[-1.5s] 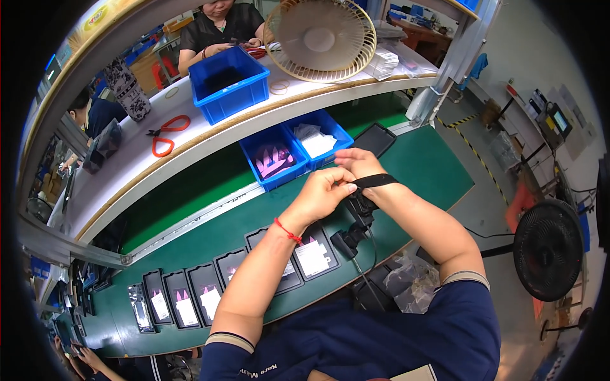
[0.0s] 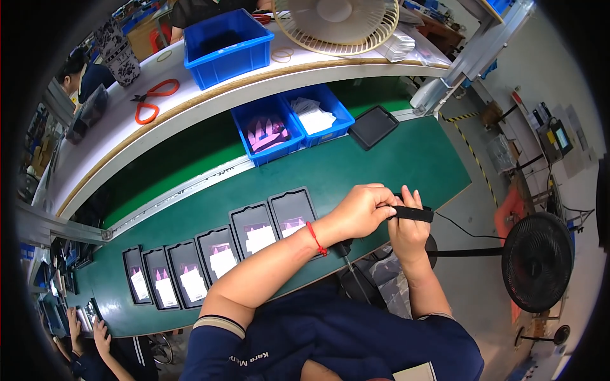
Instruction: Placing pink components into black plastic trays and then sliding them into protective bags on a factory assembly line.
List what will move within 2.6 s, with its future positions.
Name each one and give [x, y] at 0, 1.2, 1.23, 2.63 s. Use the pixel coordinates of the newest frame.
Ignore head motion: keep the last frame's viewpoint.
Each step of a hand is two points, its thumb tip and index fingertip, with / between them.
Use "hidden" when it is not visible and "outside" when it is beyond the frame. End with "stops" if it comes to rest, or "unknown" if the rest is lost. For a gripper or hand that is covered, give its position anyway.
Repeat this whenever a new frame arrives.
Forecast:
black device with strap: [408, 211] [376, 190] [372, 191] [356, 240]
black plastic tray with pink and white parts: [255, 231] [239, 235] [234, 236] [163, 265]
left hand: [394, 211]/[393, 208] [290, 274]/[284, 247] [285, 273]/[279, 246] [170, 318]/[161, 321]
right hand: [394, 205]/[397, 198] [385, 188]/[396, 193] [381, 188]/[394, 194] [223, 292]/[197, 273]

